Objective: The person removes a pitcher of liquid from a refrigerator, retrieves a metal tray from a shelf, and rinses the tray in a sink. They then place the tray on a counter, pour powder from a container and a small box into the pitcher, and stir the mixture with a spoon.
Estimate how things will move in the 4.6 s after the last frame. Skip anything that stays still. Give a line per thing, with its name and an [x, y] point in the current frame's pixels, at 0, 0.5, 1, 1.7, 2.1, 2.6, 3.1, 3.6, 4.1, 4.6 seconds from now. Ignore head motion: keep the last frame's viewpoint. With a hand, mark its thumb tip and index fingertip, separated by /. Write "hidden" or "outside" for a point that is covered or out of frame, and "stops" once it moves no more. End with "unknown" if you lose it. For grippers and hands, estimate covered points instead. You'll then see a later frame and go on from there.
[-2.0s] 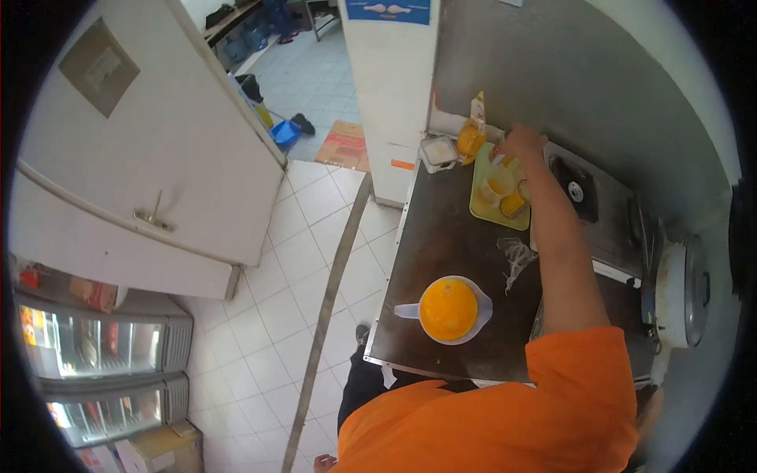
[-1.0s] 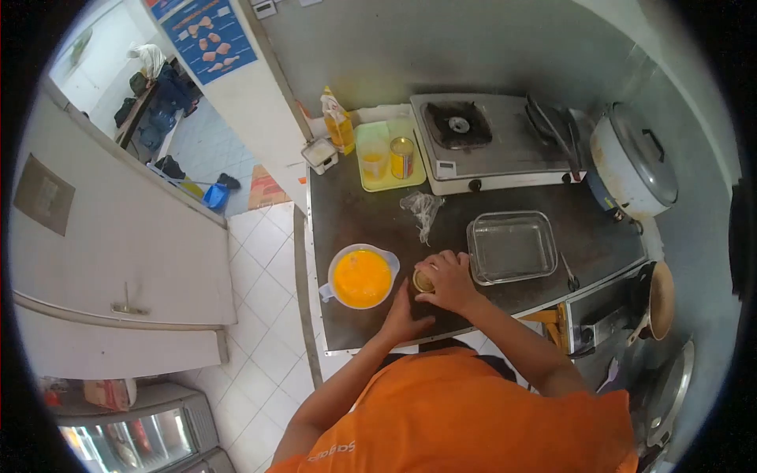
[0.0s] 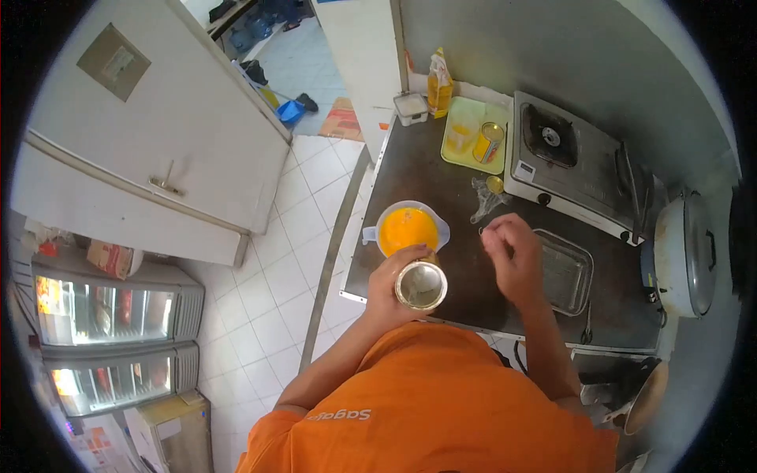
small powder can with red label: [421, 286] [383, 275] [376, 275] [386, 279] [387, 279] [371, 257] [370, 260] [384, 258] [364, 258] [385, 259]
small white plastic spoon: hidden hidden hidden hidden hidden [408, 236] [412, 232] [391, 257] [419, 236] [392, 259]
left hand: [439, 296]/[426, 255] [393, 294]/[384, 254] [384, 292]/[373, 258] [393, 299]/[380, 260] [394, 299]/[381, 266] [379, 278]/[363, 243] [376, 278]/[364, 252] [387, 275]/[379, 240] [368, 274]/[357, 248] [386, 279]/[378, 244]
right hand: [484, 241]/[488, 241] [380, 289]/[392, 281] [372, 294]/[387, 287] [386, 281]/[388, 273] [396, 282]/[399, 277] [434, 236]/[428, 235] [427, 243]/[426, 236] [391, 260]/[392, 258] [433, 241]/[434, 235] [398, 260]/[398, 258]

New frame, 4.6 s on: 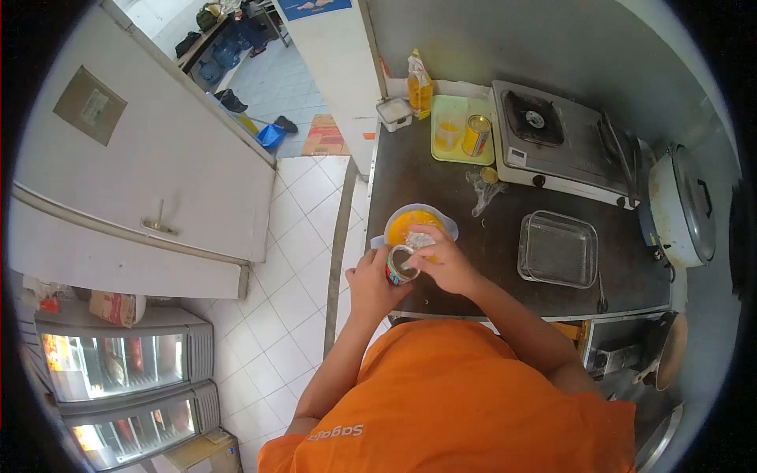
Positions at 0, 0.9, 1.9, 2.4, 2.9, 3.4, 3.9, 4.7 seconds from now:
small powder can with red label: [402, 265] [360, 241] [353, 245] [408, 94] [449, 97] stops
round gold can lid: [488, 176] [489, 173] [342, 237] [415, 82] [449, 84] stops
small white plastic spoon: [408, 264] [368, 238] hidden hidden hidden hidden hidden hidden
small square container of white powder: [394, 114] [394, 114] [394, 114] [394, 114] [394, 114] [400, 115] [434, 205] [435, 198]
clear square container lid: [394, 110] [394, 110] [394, 110] [394, 110] [394, 110] [400, 114] [434, 205] [310, 222]
left hand: [406, 285]/[392, 252] [393, 248]/[367, 216] [362, 258]/[346, 223] [412, 105]/[389, 69] [391, 141]/[367, 112] [406, 126]/[389, 93] [420, 196]/[417, 192] [297, 225]/[292, 226]
right hand: [415, 264]/[414, 262] [493, 180]/[492, 178] [345, 260]/[341, 237] [402, 100]/[397, 62] [448, 93]/[451, 79] [458, 130]/[463, 114] [453, 206]/[450, 207] [442, 194]/[449, 193]

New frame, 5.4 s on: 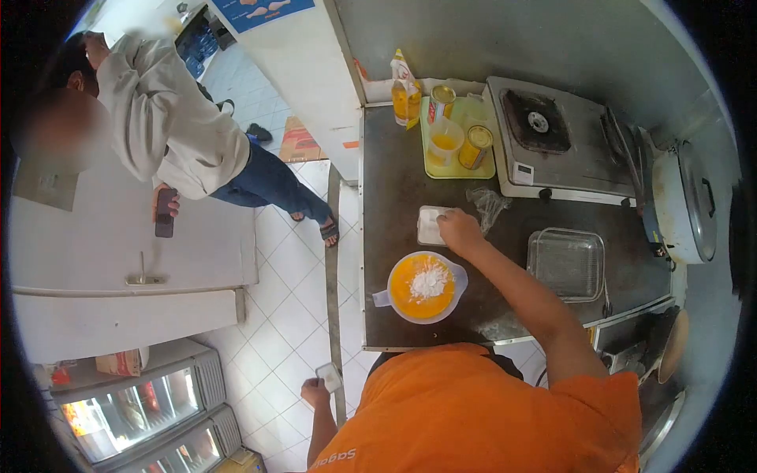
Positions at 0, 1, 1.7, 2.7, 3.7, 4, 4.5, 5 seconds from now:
clear square container lid: [329, 377] [322, 369] [326, 365] [351, 254] [425, 215] [434, 225] [434, 220] [435, 214]
left hand: [322, 381]/[318, 382] [315, 371]/[312, 373] [319, 368]/[315, 368] [331, 263]/[329, 260] [407, 207]/[407, 208] [419, 217]/[414, 216] [416, 210]/[406, 204] [418, 208]/[410, 207]
right hand: [443, 225]/[445, 225] [442, 232]/[446, 233] [449, 232]/[453, 233] [446, 212]/[449, 206] [453, 219]/[456, 219] [455, 226]/[461, 227] [457, 218]/[464, 218] [457, 221]/[462, 225]

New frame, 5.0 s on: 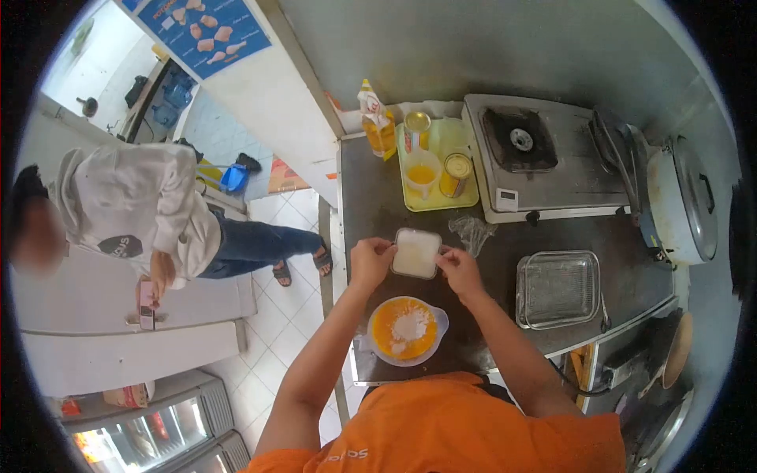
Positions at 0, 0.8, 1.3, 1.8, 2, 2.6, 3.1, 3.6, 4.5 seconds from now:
small square container of white powder: [415, 254] [447, 86] [448, 128] stops
clear square container lid: [415, 252] [445, 81] [448, 126] stops
plastic pitcher of orange liquid: [405, 330] [405, 330] [405, 330] [405, 330] [405, 330] [411, 335] [408, 336] [402, 322] [416, 363]
lilac spatula: hidden hidden hidden hidden [609, 421] [609, 421] [613, 419] [576, 367] [419, 347]
left hand: [395, 250]/[388, 248] [326, 304]/[311, 286] [340, 435]/[326, 427] [334, 386]/[324, 378] [356, 354]/[355, 344] [372, 343]/[372, 336] [372, 344]/[372, 336] [361, 325]/[360, 317] [423, 387]/[395, 332]
right hand: [437, 259]/[443, 263] [458, 75]/[467, 71] [454, 107]/[456, 102] [496, 196]/[500, 197] [514, 315]/[516, 312] [590, 419]/[596, 422] [599, 431]/[596, 433] [567, 414]/[553, 422] [415, 322]/[424, 336]

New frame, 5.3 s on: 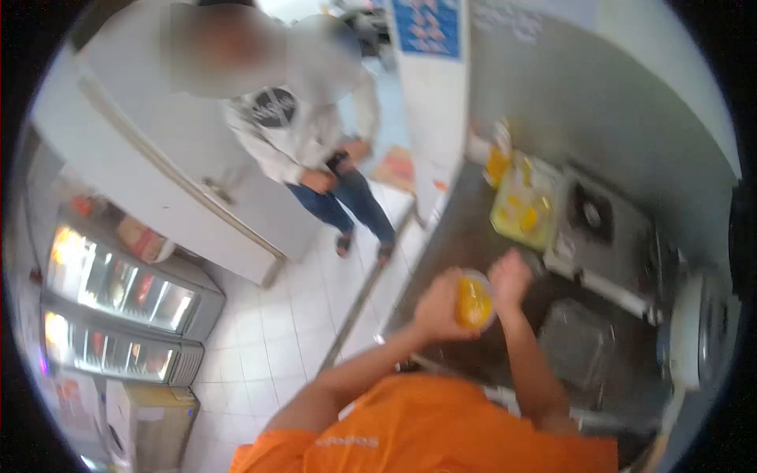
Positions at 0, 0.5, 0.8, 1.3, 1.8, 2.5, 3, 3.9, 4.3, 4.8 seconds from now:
right hand: [515, 253]/[511, 269] [508, 256]/[505, 275] [511, 253]/[506, 275] [509, 265]/[502, 286] [524, 249]/[517, 271] [512, 256]/[506, 274] [517, 253]/[510, 275] [509, 243]/[507, 264] [529, 249]/[523, 270] [519, 248]/[517, 270]

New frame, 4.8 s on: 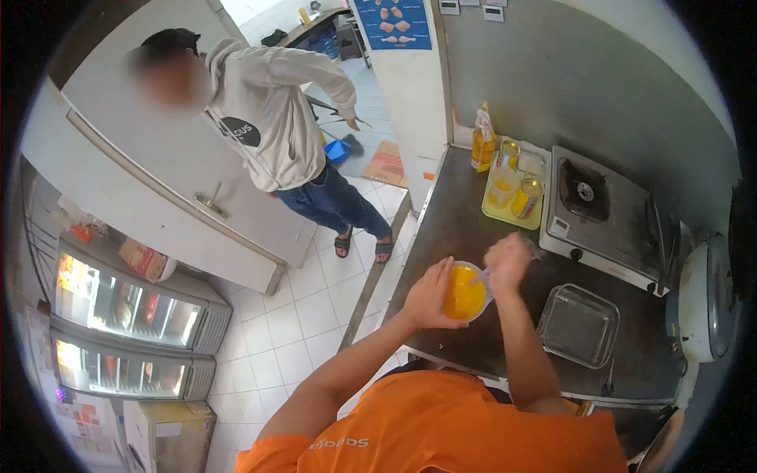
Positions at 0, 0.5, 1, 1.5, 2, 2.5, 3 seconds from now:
left hand: [465, 323]/[449, 260] [467, 323]/[451, 259] [467, 325]/[451, 260] [466, 322]/[451, 258] [467, 322]/[451, 257] [468, 324]/[454, 259] [428, 271]/[430, 261]
right hand: [505, 232]/[505, 255] [518, 233]/[513, 257] [512, 239]/[509, 262] [496, 241]/[498, 262] [492, 243]/[490, 264] [497, 245]/[496, 267] [488, 246]/[491, 266]

